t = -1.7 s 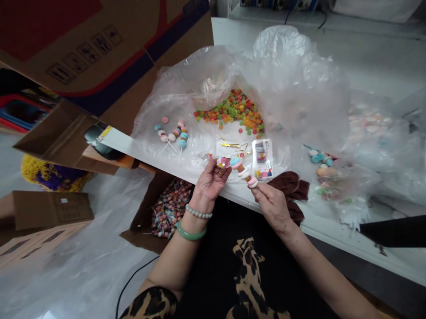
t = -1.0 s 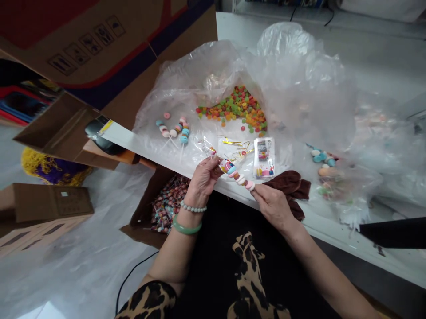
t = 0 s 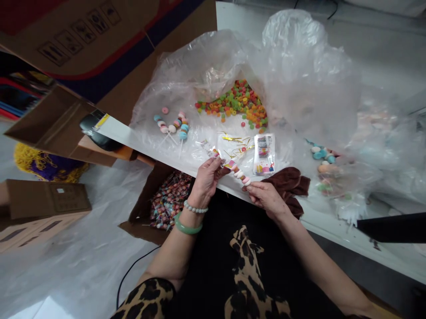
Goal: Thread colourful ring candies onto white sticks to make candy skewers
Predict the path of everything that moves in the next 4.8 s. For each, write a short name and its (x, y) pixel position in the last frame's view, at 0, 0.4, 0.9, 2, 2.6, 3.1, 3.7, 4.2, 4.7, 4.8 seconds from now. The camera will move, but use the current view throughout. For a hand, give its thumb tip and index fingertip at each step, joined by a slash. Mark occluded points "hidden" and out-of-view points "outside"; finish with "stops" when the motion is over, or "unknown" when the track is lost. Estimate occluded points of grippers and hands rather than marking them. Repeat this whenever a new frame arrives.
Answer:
left hand: (223, 157)/(221, 161) (221, 157)/(217, 164) (216, 157)/(217, 163) (229, 163)/(226, 162) (229, 166)/(228, 168) (226, 160)/(226, 170) (224, 158)/(230, 160) (222, 158)/(233, 161) (227, 158)/(234, 165) (225, 158)/(229, 160)
right hand: (246, 186)/(243, 193) (250, 187)/(247, 192) (249, 185)/(249, 193) (250, 185)/(245, 187) (251, 183)/(247, 186) (244, 183)/(239, 184) (245, 184)/(234, 173) (245, 191)/(231, 176) (244, 181)/(236, 171) (243, 183)/(235, 173)

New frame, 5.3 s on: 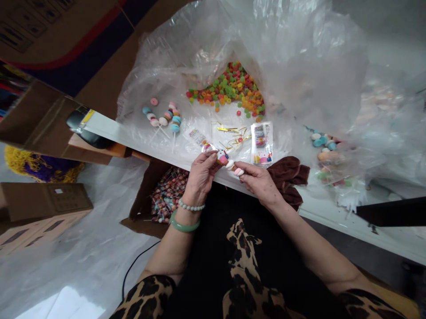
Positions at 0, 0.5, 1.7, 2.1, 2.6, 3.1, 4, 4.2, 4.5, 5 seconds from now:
clear printed candy wrapper: (208, 147) (219, 147) (219, 147) (222, 149) (223, 148) (220, 151) (224, 150) (222, 149) (214, 141) (213, 143)
left hand: (219, 155)/(216, 153) (228, 157)/(227, 156) (232, 156)/(232, 160) (233, 157)/(232, 164) (236, 159)/(236, 165) (229, 155)/(228, 163) (237, 158)/(237, 163) (228, 154)/(231, 157) (221, 149)/(227, 147) (223, 153)/(226, 160)
right hand: (240, 177)/(232, 164) (241, 183)/(231, 169) (246, 171)/(233, 161) (237, 170)/(237, 166) (242, 167)/(242, 169) (235, 177)/(237, 161) (238, 170)/(237, 170) (242, 169)/(237, 163) (243, 173)/(241, 177) (245, 173)/(243, 179)

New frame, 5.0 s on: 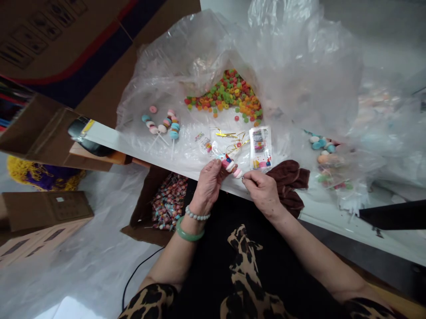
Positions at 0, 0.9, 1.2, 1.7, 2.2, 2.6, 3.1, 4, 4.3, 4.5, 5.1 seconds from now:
pastel candy skewer on a white stick: (232, 168) (227, 167) (228, 165) (225, 168) (224, 170) (246, 147) (240, 149) (240, 155) (229, 169) (228, 171) (232, 173)
clear printed candy wrapper: (212, 150) (204, 152) (205, 155) (203, 157) (200, 157) (203, 157) (220, 162) (210, 160) (204, 157) (204, 158) (205, 165)
left hand: (221, 160)/(225, 166) (215, 157)/(218, 162) (214, 155)/(221, 160) (209, 155)/(211, 168) (208, 161)/(203, 157) (217, 159)/(213, 166) (230, 163)/(228, 164) (202, 153)/(204, 158) (195, 155)/(201, 155) (197, 155)/(201, 156) (202, 156)/(200, 163)
right hand: (245, 179)/(243, 184) (244, 181)/(240, 185) (245, 180)/(240, 182) (239, 179)/(239, 182) (240, 182)/(239, 184) (235, 172)/(237, 166) (236, 168)/(243, 173) (249, 172)/(248, 179) (243, 185)/(239, 189) (241, 185)/(236, 188) (257, 181)/(248, 182)

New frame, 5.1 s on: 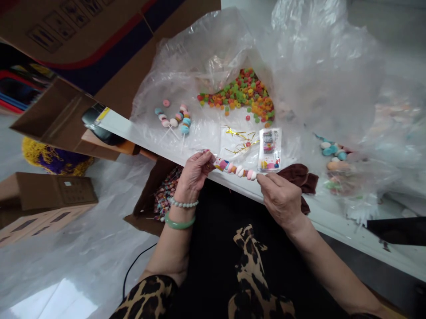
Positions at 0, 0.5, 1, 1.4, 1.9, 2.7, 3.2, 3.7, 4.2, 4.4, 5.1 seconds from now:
pastel candy skewer on a white stick: (240, 171) (237, 169) (232, 177) (236, 171) (235, 171) (235, 171) (242, 169) (242, 169) (243, 171) (244, 171) (241, 169)
clear printed candy wrapper: (214, 161) (212, 158) (216, 161) (216, 160) (215, 161) (224, 154) (228, 159) (229, 160) (229, 152) (227, 156) (228, 158)
left hand: (212, 152)/(210, 159) (213, 151)/(210, 156) (218, 154)/(216, 156) (216, 153)/(214, 158) (219, 153)/(216, 159) (233, 161)/(231, 160) (239, 161)/(237, 162) (240, 163)/(239, 165) (237, 164)/(239, 162) (238, 163)/(239, 166) (235, 161)/(236, 165)
right hand: (266, 181)/(256, 181) (251, 184)/(247, 186) (246, 194)/(245, 193) (246, 183)/(247, 186) (254, 186)/(244, 181) (242, 186)/(244, 188) (242, 172)/(240, 168) (243, 172)/(246, 170) (244, 173)/(243, 173) (244, 171)/(245, 172) (245, 175)/(241, 173)

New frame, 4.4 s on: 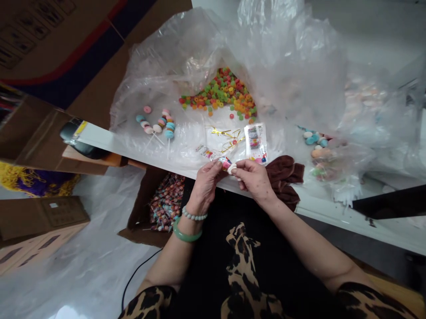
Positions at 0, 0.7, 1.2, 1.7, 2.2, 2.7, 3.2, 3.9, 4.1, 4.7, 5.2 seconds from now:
pastel candy skewer on a white stick: (231, 168) (228, 167) (230, 167) (228, 166) (230, 163) (221, 161) (223, 161) (225, 162) (225, 164) (218, 160) (216, 162)
clear printed candy wrapper: (212, 156) (214, 158) (216, 159) (214, 157) (216, 160) (215, 156) (215, 156) (215, 159) (215, 160) (203, 148) (204, 151)
left hand: (224, 162)/(226, 164) (221, 160)/(223, 164) (225, 163)/(228, 165) (223, 158)/(228, 164) (225, 160)/(228, 163) (207, 147)/(212, 148) (213, 152)/(218, 153) (220, 155)/(222, 163) (224, 158)/(224, 163) (209, 151)/(215, 150) (204, 151)/(221, 156)
right hand: (231, 169)/(233, 170) (233, 172)/(230, 171) (235, 167)/(232, 171) (231, 172)/(227, 169) (231, 165)/(229, 163) (227, 164)/(224, 165) (228, 163)/(229, 166) (229, 167)/(229, 169) (230, 164)/(231, 169) (233, 175)/(230, 175) (230, 177)/(226, 180)

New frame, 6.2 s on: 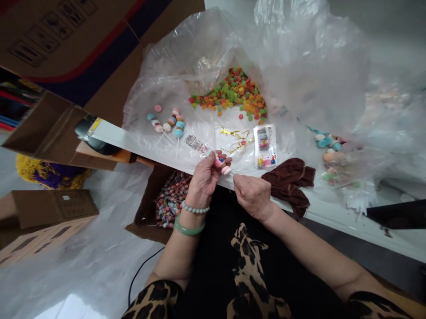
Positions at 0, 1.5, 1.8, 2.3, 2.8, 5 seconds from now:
pastel candy skewer on a white stick: (222, 165) (227, 165) (224, 168) (231, 164) (235, 162) (213, 165)
clear printed candy wrapper: (205, 151) (215, 151) (211, 159) (221, 154) (229, 154) (200, 153)
left hand: (214, 148)/(220, 153) (226, 152)/(230, 155) (222, 151)/(222, 153) (227, 154)/(226, 155) (233, 161)/(233, 164) (217, 158)/(221, 158)
right hand: (239, 181)/(237, 188) (230, 171)/(234, 175) (228, 175)/(233, 179) (233, 165)/(237, 174) (237, 167)/(239, 175) (229, 181)/(233, 181)

